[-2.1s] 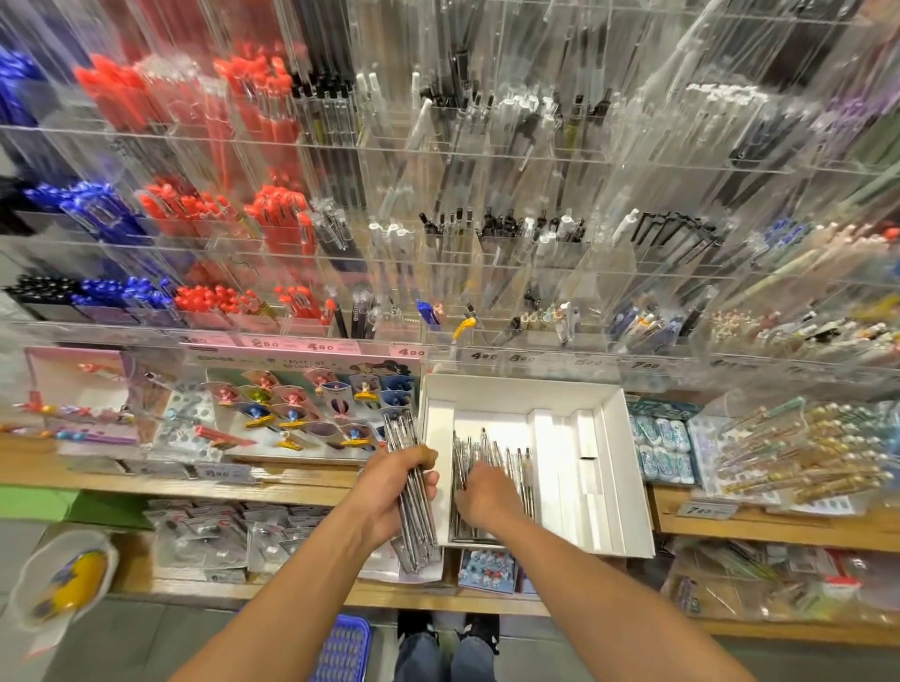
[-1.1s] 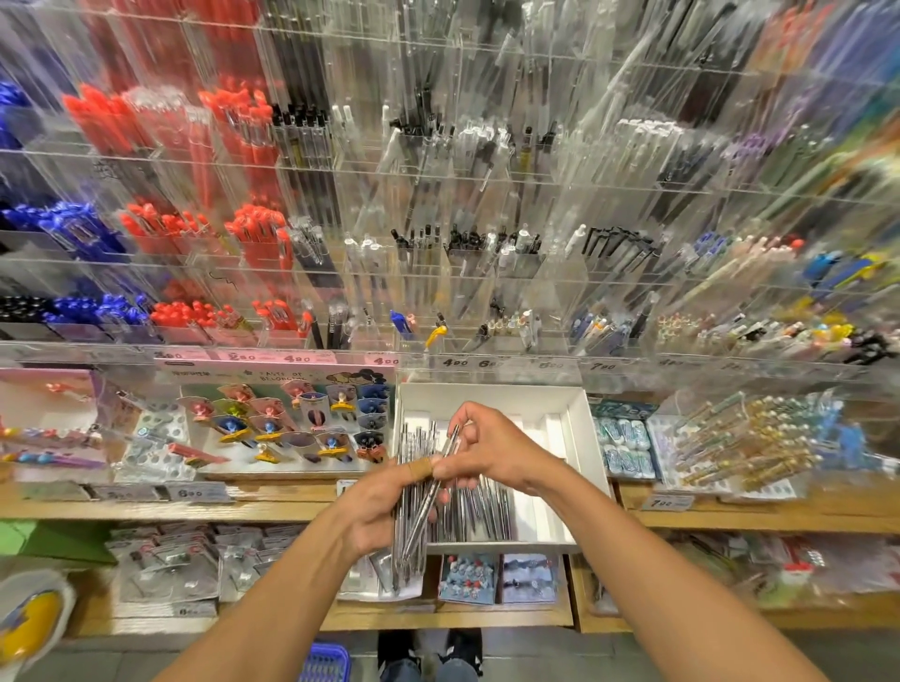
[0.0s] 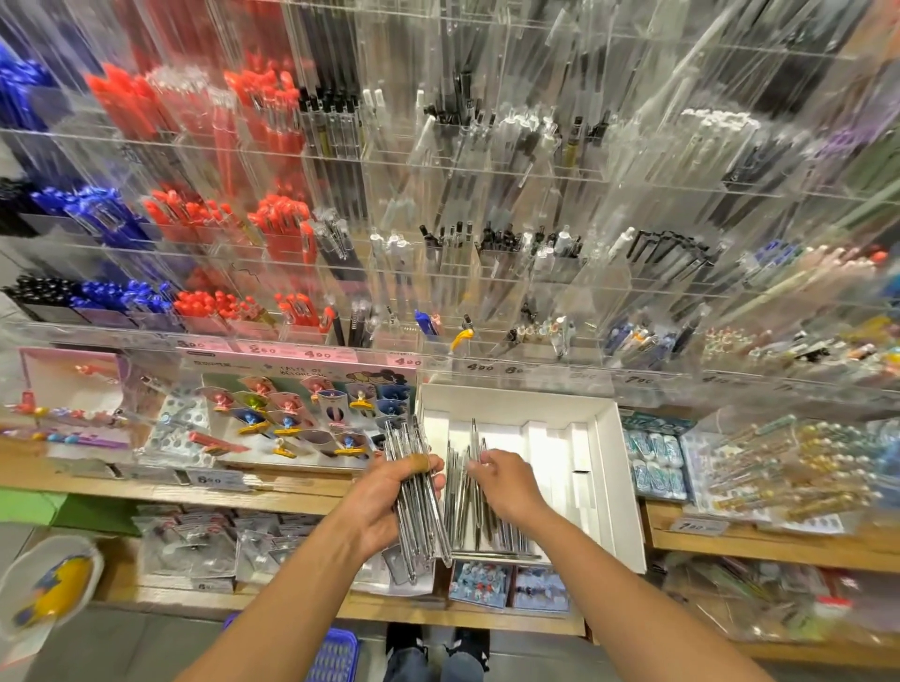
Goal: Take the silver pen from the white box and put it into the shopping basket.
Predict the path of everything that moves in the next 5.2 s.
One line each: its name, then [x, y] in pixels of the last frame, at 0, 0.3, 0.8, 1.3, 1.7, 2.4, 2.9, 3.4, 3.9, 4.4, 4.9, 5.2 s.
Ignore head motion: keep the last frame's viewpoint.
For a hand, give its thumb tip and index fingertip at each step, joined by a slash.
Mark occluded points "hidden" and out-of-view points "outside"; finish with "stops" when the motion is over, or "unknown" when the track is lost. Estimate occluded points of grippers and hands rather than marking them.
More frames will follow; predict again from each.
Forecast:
bunch of silver pens: [416, 498] [431, 500] [411, 502] [403, 502] [421, 501] [401, 509] [396, 516] [384, 535] [293, 659] outside outside outside
silver pen: hidden hidden hidden hidden hidden [474, 555] [488, 521] [495, 489] [381, 553] outside outside outside
left hand: [440, 465]/[445, 469] [460, 456]/[467, 464] [442, 469]/[439, 470] [431, 467]/[430, 466] [457, 462]/[428, 459] [439, 482]/[429, 469] [430, 488]/[424, 478] [419, 501]/[413, 486] [304, 596]/[317, 591] outside outside outside
right hand: [468, 462]/[473, 466] [435, 473]/[452, 469] [487, 460]/[488, 464] [481, 471]/[489, 485] [433, 478]/[425, 458] [500, 548]/[507, 548] [508, 511]/[509, 515] [490, 478]/[489, 476] [362, 542]/[350, 522] outside outside outside

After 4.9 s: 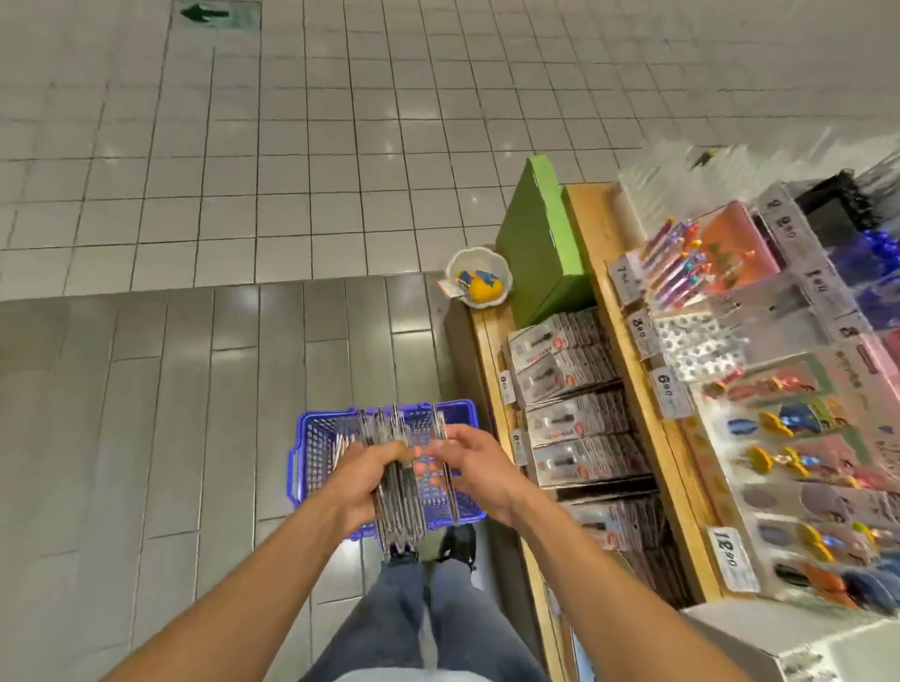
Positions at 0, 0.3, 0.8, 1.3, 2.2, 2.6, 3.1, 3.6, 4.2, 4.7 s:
bunch of silver pens: [394, 482] [410, 470] [408, 466] [404, 451] [423, 452] [425, 454] [425, 454] hidden hidden hidden
silver pen: [446, 467] [438, 462] [432, 469] [440, 446] hidden hidden hidden hidden hidden hidden
left hand: [416, 460]/[424, 457] [426, 455]/[430, 447] [420, 458]/[412, 454] [411, 454]/[402, 453] [420, 456]/[402, 443] [406, 456]/[407, 456] [425, 421]/[431, 424] [651, 476]/[657, 490] outside [886, 678]/outside
right hand: [433, 448]/[430, 446] [419, 440]/[418, 449] [428, 455]/[425, 458] [440, 450]/[445, 443] [435, 458]/[443, 448] [444, 451]/[446, 448] [510, 434]/[497, 439] [754, 560]/[707, 538] outside outside

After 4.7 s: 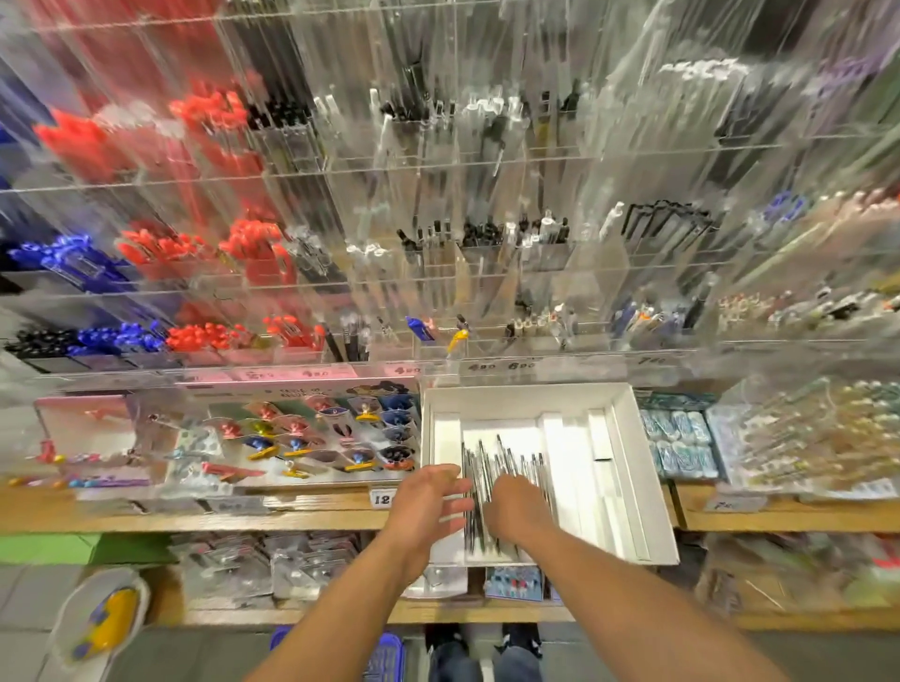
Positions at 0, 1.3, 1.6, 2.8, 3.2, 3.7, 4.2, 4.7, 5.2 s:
bunch of silver pens: [492, 485] [453, 505] [447, 505] [449, 517] [463, 508] [458, 518] [450, 525] [467, 511] [447, 518]
left hand: [450, 470]/[461, 467] [442, 464]/[454, 458] [441, 465]/[451, 462] [459, 472]/[465, 477] [479, 448]/[467, 462] [472, 478]/[468, 478] [463, 482]/[464, 483] [476, 448]/[460, 459] [452, 463]/[447, 472]
right hand: [496, 505]/[496, 508] [508, 508]/[501, 510] [496, 504]/[500, 513] [508, 502]/[509, 504] [462, 514]/[475, 523] [509, 502]/[505, 505] [508, 508]/[507, 499] [467, 514]/[477, 499] [522, 499]/[523, 504]

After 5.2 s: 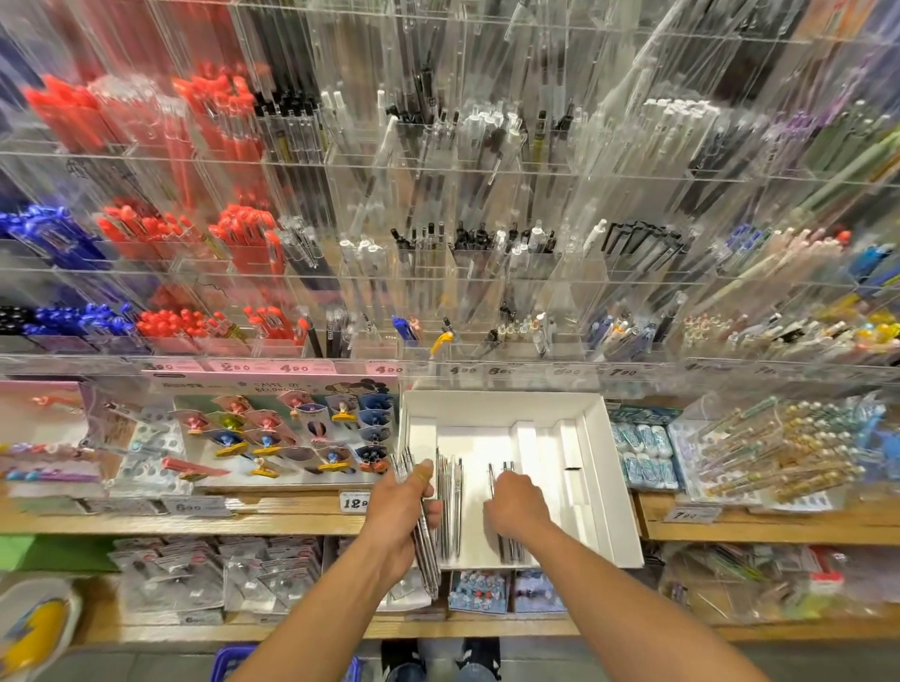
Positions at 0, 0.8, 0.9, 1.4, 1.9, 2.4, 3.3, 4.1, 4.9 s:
bunch of silver pens: [419, 523] [427, 524] [439, 519] [432, 522] [431, 519] [434, 517] [426, 522] [394, 535] [400, 544]
left hand: [430, 465]/[424, 474] [458, 468]/[417, 462] [467, 465]/[424, 462] [455, 479]/[450, 480] [454, 475]/[432, 475] [453, 476]/[439, 471] [451, 471]/[436, 477] [411, 479]/[408, 482] [412, 459]/[415, 480]
right hand: [495, 505]/[496, 510] [449, 486]/[457, 487] [440, 503]/[448, 505] [508, 520]/[501, 518] [475, 486]/[480, 504] [463, 495]/[465, 514] [449, 506]/[454, 501] [471, 507]/[469, 508] [395, 542]/[396, 529]

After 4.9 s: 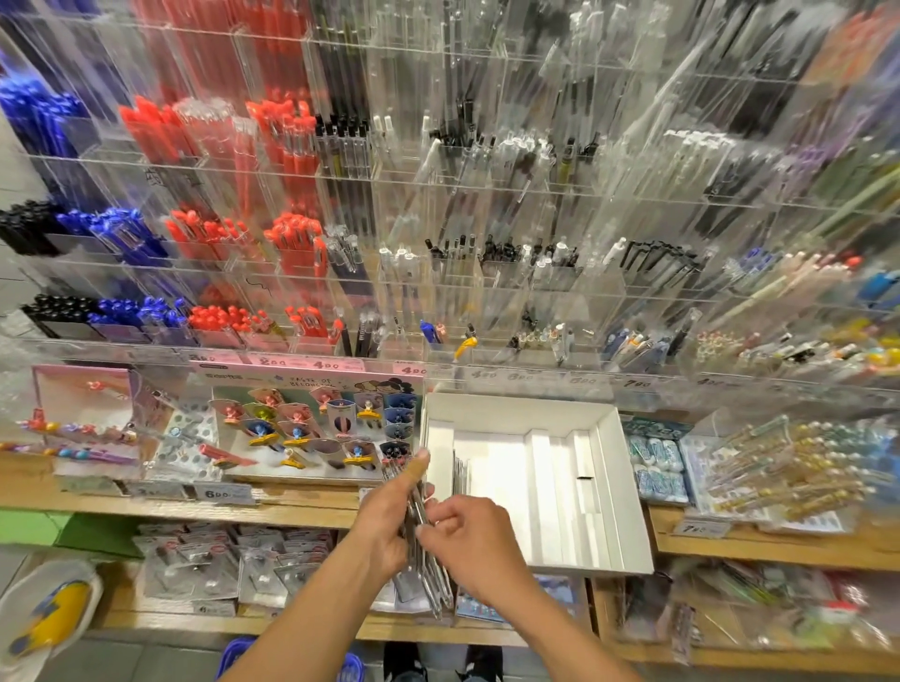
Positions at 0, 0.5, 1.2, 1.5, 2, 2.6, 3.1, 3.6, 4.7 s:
bunch of silver pens: [420, 534] [406, 531] [404, 530] [414, 532] [410, 531] [401, 521] stops
left hand: [434, 455]/[435, 476] [419, 483]/[422, 483] [408, 463]/[416, 468] [414, 448]/[424, 470] [427, 481]/[428, 481] [420, 487]/[419, 478] [435, 473]/[434, 473] [434, 480]/[430, 477] [430, 479]/[423, 471]
right hand: [417, 530]/[418, 518] [470, 495]/[467, 502] [453, 483]/[459, 498] [403, 501]/[415, 500] [401, 502]/[407, 502] [474, 506]/[464, 505] [428, 480]/[436, 477] [435, 470]/[434, 482] [409, 498]/[409, 497]

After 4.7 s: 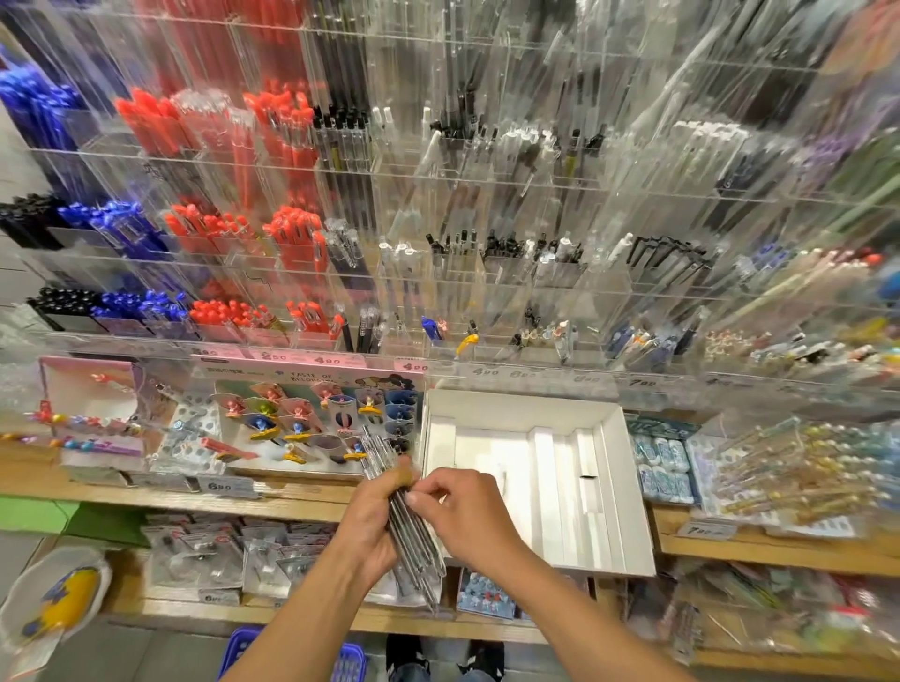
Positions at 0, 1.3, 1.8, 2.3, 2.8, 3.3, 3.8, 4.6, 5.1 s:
bunch of silver pens: [405, 520] [399, 525] [416, 523] [403, 520] [389, 515] [349, 547] outside outside outside
white pen: hidden [498, 516] [498, 516] [498, 516] [486, 499] [479, 493] outside outside outside
left hand: [429, 477]/[422, 469] [419, 487]/[421, 483] [430, 466]/[457, 465] [423, 487]/[420, 480] [412, 481]/[413, 475] [366, 505]/[363, 506] outside outside outside
right hand: [407, 496]/[407, 495] [438, 464]/[436, 443] [414, 488]/[418, 472] [496, 470]/[509, 460] [492, 490]/[498, 491] [466, 451]/[459, 455] [282, 588]/[268, 590] outside outside

